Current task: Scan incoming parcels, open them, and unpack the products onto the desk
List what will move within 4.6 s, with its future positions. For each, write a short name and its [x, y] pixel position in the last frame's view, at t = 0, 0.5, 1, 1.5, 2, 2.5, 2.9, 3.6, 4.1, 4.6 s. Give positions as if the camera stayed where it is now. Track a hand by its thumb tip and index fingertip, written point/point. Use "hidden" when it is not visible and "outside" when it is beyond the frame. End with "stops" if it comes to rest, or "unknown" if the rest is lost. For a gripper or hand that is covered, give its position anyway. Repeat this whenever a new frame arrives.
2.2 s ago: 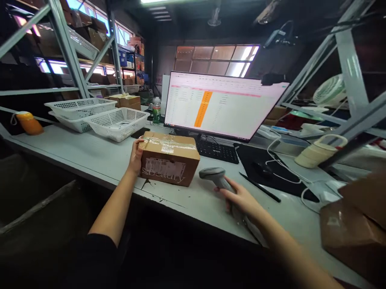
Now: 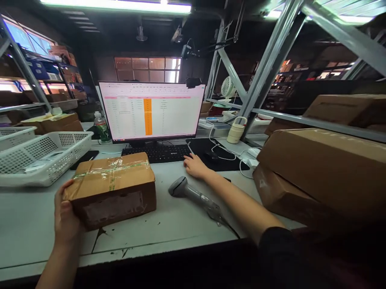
taped cardboard parcel: [113, 190] [118, 190] [122, 188] [121, 186] [119, 204] [116, 198] stops
black craft knife: [227, 180] [227, 180] [207, 173] [203, 171] [172, 221] [144, 255] [152, 244] [152, 248] [159, 236] [164, 228]
left hand: [68, 198]/[71, 181] [67, 196]/[71, 182] [68, 195]/[73, 181] [74, 183]/[79, 173] [95, 241]/[87, 210] [108, 241]/[114, 223] [114, 237]/[119, 219] [113, 234]/[120, 222] [113, 230]/[119, 221] [112, 231]/[118, 222]
right hand: [188, 167]/[184, 167] [180, 161]/[177, 161] [216, 177]/[206, 170] [204, 175]/[195, 168] [172, 221]/[160, 203] [158, 243]/[131, 240] [160, 236]/[136, 232] [160, 237]/[138, 233] [161, 229]/[141, 223] [167, 223]/[150, 217]

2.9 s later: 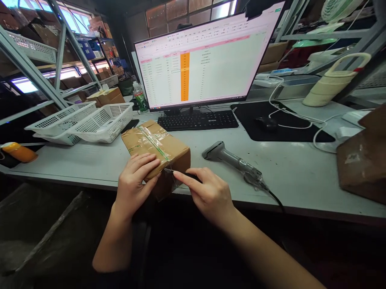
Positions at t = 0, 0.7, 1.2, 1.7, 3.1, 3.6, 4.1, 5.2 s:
taped cardboard parcel: [157, 155] [158, 154] [158, 155] [158, 155] [149, 153] [159, 149] [172, 153] [173, 150]
black craft knife: [186, 174] [186, 176] [193, 171] [198, 168] [179, 179] [199, 144] hidden [201, 172]
left hand: [157, 171]/[161, 159] [157, 169]/[161, 161] [156, 167]/[160, 160] [156, 167]/[160, 161] [110, 133]/[122, 134] [138, 188]/[128, 179] [165, 179]/[156, 164] [171, 170]/[173, 155]
right hand: [193, 179]/[173, 172] [192, 180]/[175, 173] [194, 175]/[177, 167] [200, 173]/[184, 165] [171, 168]/[164, 173] [192, 124]/[191, 131] unknown

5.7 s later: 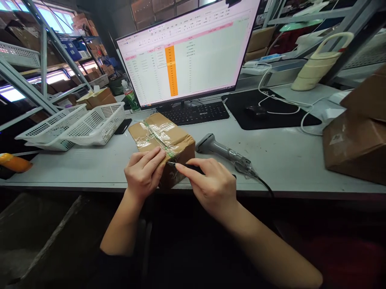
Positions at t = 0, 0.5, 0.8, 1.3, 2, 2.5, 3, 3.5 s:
taped cardboard parcel: [163, 146] [163, 146] [160, 152] [154, 161] [147, 160] [133, 156] [131, 156] [137, 164]
black craft knife: [190, 167] [199, 164] [204, 163] [190, 127] [177, 127] [161, 146] [160, 149] [236, 114]
left hand: [162, 161]/[166, 151] [159, 161]/[165, 152] [144, 168]/[151, 159] [186, 206]/[200, 198] [112, 182]/[126, 167] [117, 189]/[129, 175] stops
right hand: [192, 169]/[177, 164] [200, 165]/[187, 160] [208, 163]/[195, 156] [185, 130]/[184, 128] [172, 132]/[166, 130] [130, 165]/[132, 166] [130, 164]/[133, 169] [199, 124]/[197, 129]

